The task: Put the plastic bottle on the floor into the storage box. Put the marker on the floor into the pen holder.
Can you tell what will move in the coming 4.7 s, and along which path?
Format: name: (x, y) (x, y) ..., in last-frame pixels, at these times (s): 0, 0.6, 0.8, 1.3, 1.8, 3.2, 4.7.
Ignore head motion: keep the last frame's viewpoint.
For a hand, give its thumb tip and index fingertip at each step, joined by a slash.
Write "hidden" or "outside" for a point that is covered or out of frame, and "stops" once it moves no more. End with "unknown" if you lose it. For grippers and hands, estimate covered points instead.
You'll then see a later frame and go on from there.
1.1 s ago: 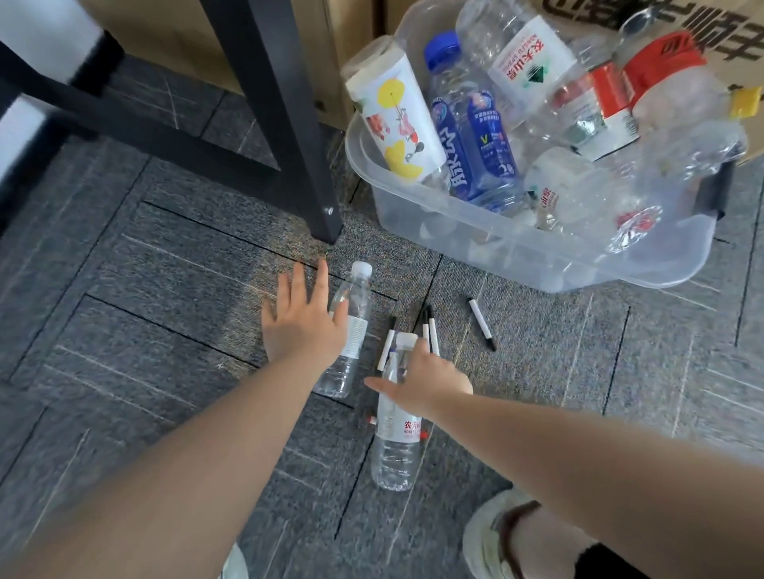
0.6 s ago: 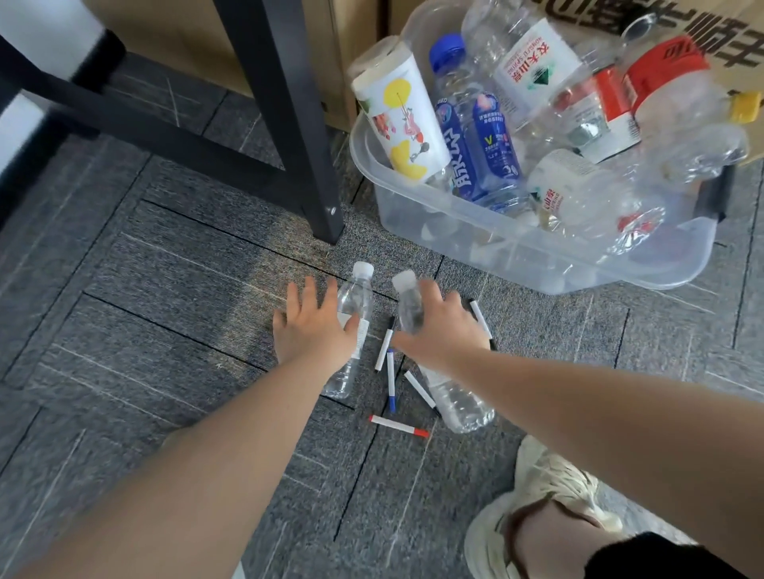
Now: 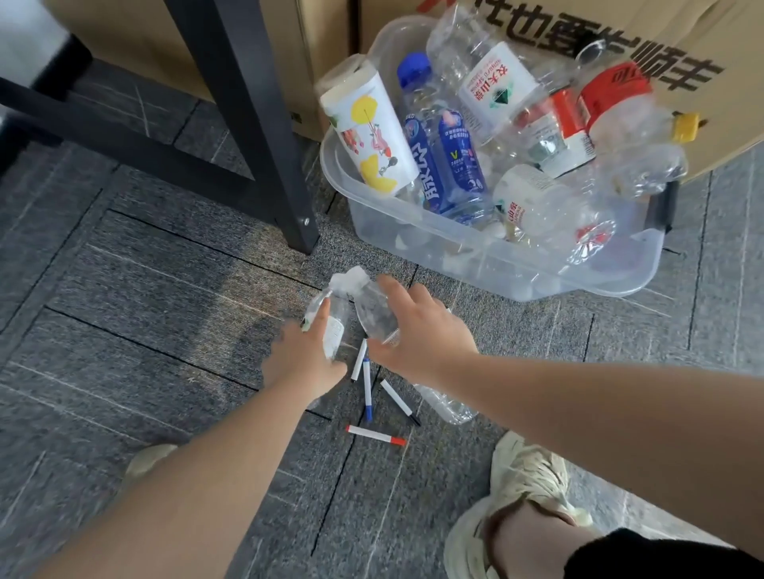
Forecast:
clear water bottle with green-and-white label: (327, 325) (325, 208) (387, 121) (453, 23) (472, 162) stops
clear water bottle with red-and-white label: (403, 346) (524, 177) (654, 40) (593, 55) (604, 25) (590, 112) (590, 112)
white marker with black cap: (359, 358) (359, 358) (359, 358) (359, 358) (359, 358) (359, 358) (363, 335)
white marker with black cap: (456, 331) (456, 331) (456, 331) (456, 331) (456, 331) (456, 331) (435, 321)
left hand: (341, 360)/(323, 292) (356, 271)/(318, 141) (422, 193)/(378, 47) (496, 80)/outside (537, 115)/(488, 34) (418, 169)/(368, 91) (361, 334)/(351, 333)
right hand: (368, 333)/(378, 266) (466, 146)/(542, 3) (604, 5)/outside (582, 39)/outside outside (485, 105)/(490, 12) (436, 332)/(434, 322)

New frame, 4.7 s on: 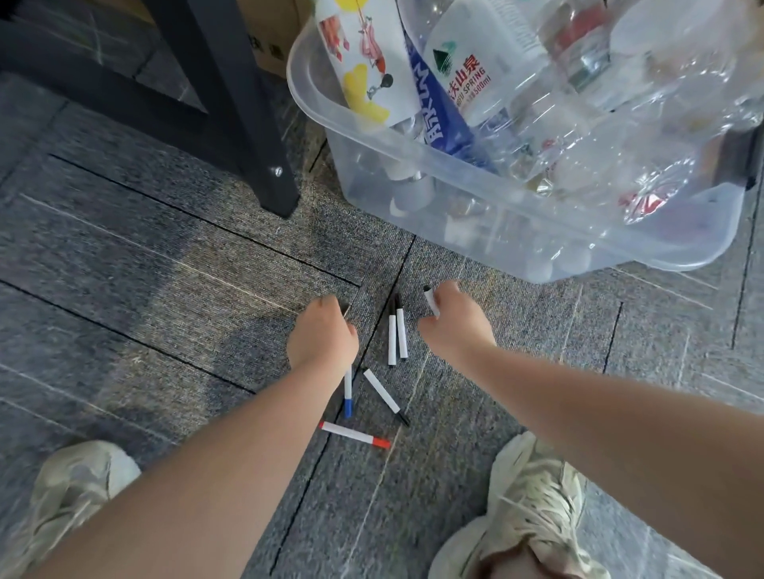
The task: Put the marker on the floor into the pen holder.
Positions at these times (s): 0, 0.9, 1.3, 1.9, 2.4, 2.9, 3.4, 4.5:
white marker with black cap: (346, 315) (333, 341) (309, 345) (321, 410) (311, 387) (287, 344) hidden hidden
white marker with blue cap: (349, 392) (339, 351) (299, 346) (301, 371) (302, 390) hidden hidden hidden
white marker with red cap: (355, 435) (355, 435) (355, 435) (370, 443) (344, 432) hidden hidden hidden
white marker with black cap: (432, 302) (412, 303) (391, 311) (388, 341) (385, 381) (377, 336) hidden hidden
white marker with black cap: (401, 328) hidden hidden (392, 343) (384, 381) (375, 334) outside hidden
white marker with black cap: (393, 334) (393, 334) (399, 340) (389, 341) (382, 381) (375, 333) hidden hidden
white marker with black cap: (386, 396) (386, 396) (386, 396) (386, 396) (377, 385) (372, 333) outside hidden
left hand: (344, 314)/(332, 312) (344, 353)/(326, 348) (303, 349)/(290, 340) (346, 420)/(327, 426) (314, 390)/(299, 396) (296, 343)/(282, 337) unknown
right hand: (434, 316)/(431, 303) (416, 304)/(412, 310) (389, 323)/(397, 322) (389, 345)/(396, 346) (381, 400)/(395, 388) (388, 347)/(379, 346) outside unknown

